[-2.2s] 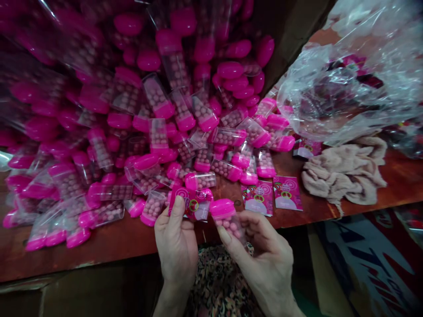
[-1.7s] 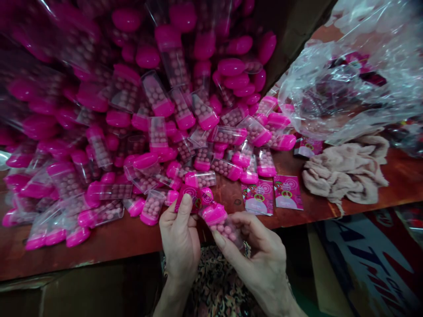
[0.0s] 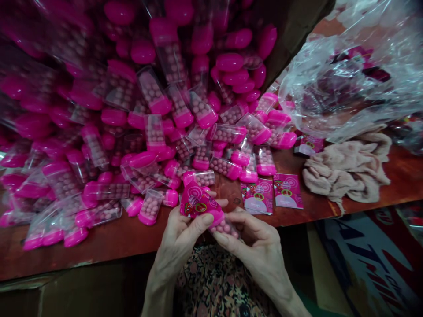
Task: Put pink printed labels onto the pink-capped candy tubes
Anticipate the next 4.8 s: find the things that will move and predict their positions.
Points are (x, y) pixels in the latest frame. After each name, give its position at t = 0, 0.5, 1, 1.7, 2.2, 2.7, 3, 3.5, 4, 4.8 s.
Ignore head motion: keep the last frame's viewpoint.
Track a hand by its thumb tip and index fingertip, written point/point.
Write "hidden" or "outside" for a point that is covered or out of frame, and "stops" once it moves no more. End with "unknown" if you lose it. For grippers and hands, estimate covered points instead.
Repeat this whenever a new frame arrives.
pink-capped candy tube: (220, 222) (221, 220) (227, 223) (225, 220) (218, 221) (223, 225) (223, 228) (215, 227) (221, 238) (222, 245)
pink printed label: (197, 199) (199, 195) (212, 198) (209, 192) (197, 194) (203, 193) (204, 197) (197, 197) (202, 205) (202, 214)
left hand: (212, 211)/(217, 201) (220, 204)/(223, 198) (228, 208)/(236, 205) (218, 213)/(227, 204) (203, 201)/(212, 196) (215, 208)/(224, 207) (210, 209)/(225, 207) (201, 210)/(214, 204) (200, 221)/(223, 218) (213, 236)/(232, 233)
right hand: (216, 233)/(217, 222) (214, 228)/(217, 221) (220, 228)/(224, 217) (218, 232)/(225, 220) (218, 231)/(214, 223) (226, 233)/(213, 233) (226, 233)/(213, 231) (219, 233)/(207, 238) (221, 243)/(211, 239) (217, 248)/(208, 239)

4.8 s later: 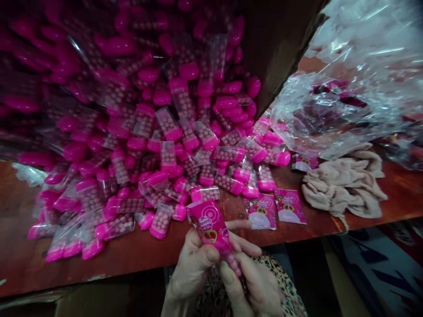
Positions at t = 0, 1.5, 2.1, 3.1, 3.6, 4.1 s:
pink-capped candy tube: (227, 254) (231, 241) (218, 235) (221, 240) (212, 226) (218, 228)
pink printed label: (209, 225) (218, 213) (203, 210) (219, 218) (204, 205) (211, 207)
left hand: (218, 243)/(236, 243) (221, 228)/(238, 225) (204, 224)/(218, 225) (211, 228)/(212, 221) (198, 216)/(207, 217) (199, 222)/(204, 216)
right hand: (223, 258)/(215, 251) (232, 246)/(218, 249) (225, 247)/(232, 225) (220, 232)/(209, 225) (219, 237)/(220, 217) (220, 236)/(218, 237)

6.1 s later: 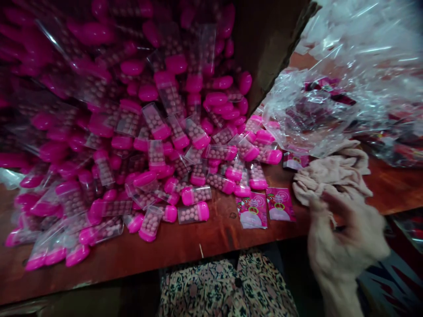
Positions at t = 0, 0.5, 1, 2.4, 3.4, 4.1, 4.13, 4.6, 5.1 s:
pink printed label: (280, 204) (280, 204) (280, 204) (290, 218) (300, 234) (244, 213) (239, 213) (250, 209) (240, 215)
right hand: (303, 200)/(316, 192) (327, 183)/(324, 197) (340, 200)/(329, 195) (293, 234)/(292, 224) (323, 227)/(312, 235) (264, 208)/(255, 226) (260, 212)/(253, 232) (257, 202)/(248, 220) (249, 203)/(254, 226)

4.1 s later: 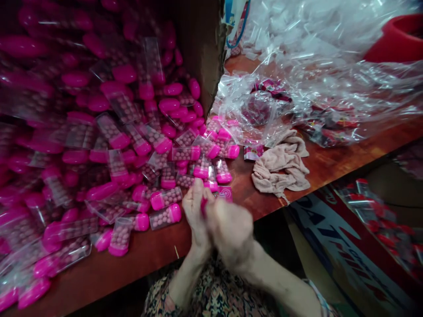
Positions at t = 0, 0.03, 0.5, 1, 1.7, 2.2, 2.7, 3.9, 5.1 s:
pink printed label: (204, 207) (200, 208) (209, 203) (200, 210) (212, 209) (210, 213) (199, 209) hidden (253, 188)
left hand: (202, 180)/(206, 203) (201, 180)/(205, 204) (196, 178)/(199, 200) (198, 176)/(201, 199) (181, 182)/(194, 201) (195, 184)/(202, 207) (198, 179)/(202, 203) (230, 209)/(234, 219) (243, 194)/(236, 180)
right hand: (215, 199)/(213, 217) (211, 203)/(212, 222) (210, 195)/(208, 213) (203, 196)/(212, 217) (239, 190)/(210, 186) (212, 202)/(209, 222) (203, 201)/(211, 223) (229, 201)/(234, 219) (262, 185)/(259, 181)

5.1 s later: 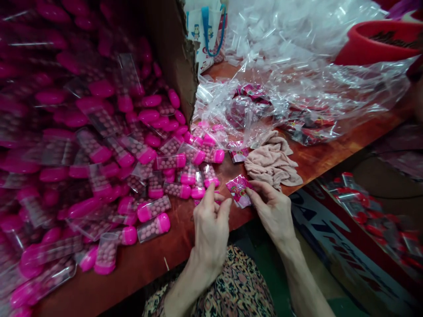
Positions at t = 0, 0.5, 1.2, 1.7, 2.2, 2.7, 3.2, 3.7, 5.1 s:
pink printed label: (203, 205) (203, 205) (203, 210) (193, 225) (167, 233) (133, 240) (97, 251) (82, 252) (99, 224)
pink-capped candy tube: (153, 228) (153, 228) (153, 228) (153, 228) (153, 228) (153, 228) (153, 228) (150, 234) (162, 231)
left hand: (226, 199)/(221, 185) (200, 216)/(204, 210) (197, 213)/(202, 211) (194, 213)/(200, 226) (178, 221)/(174, 219) (150, 223)/(150, 220) (108, 234)/(110, 231) (86, 233)/(92, 230) (129, 216)/(127, 215)
right hand: (246, 188)/(244, 184) (247, 188)/(246, 183) (215, 212)/(210, 209) (214, 228)/(205, 226) (185, 233)/(188, 244) (164, 235)/(163, 227) (154, 220)/(150, 213) (154, 214)/(155, 205) (152, 240)/(157, 240)

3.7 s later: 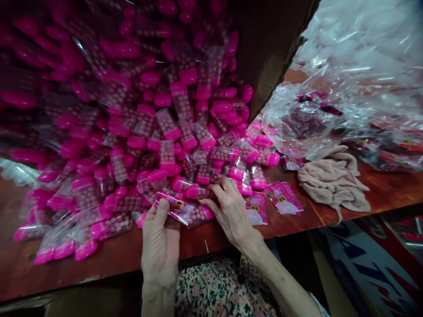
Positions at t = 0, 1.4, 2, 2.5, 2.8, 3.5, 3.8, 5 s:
pink printed label: (173, 208) (191, 189) (194, 188) (200, 187) (200, 187) (207, 188) (209, 190) (206, 193)
pink-capped candy tube: (198, 214) (216, 214) (215, 216) (221, 213) (219, 213) (222, 211) stops
left hand: (165, 195)/(164, 194) (198, 190)/(193, 190) (197, 190)/(193, 190) (208, 192)/(204, 192) (206, 191)/(202, 191) (209, 194)/(206, 195) (216, 199)/(212, 200) (219, 204)/(215, 198)
right hand: (204, 197)/(206, 190) (214, 218)/(212, 221) (215, 223)/(212, 215) (221, 218)/(217, 211) (219, 219)/(216, 208) (222, 217)/(221, 210) stops

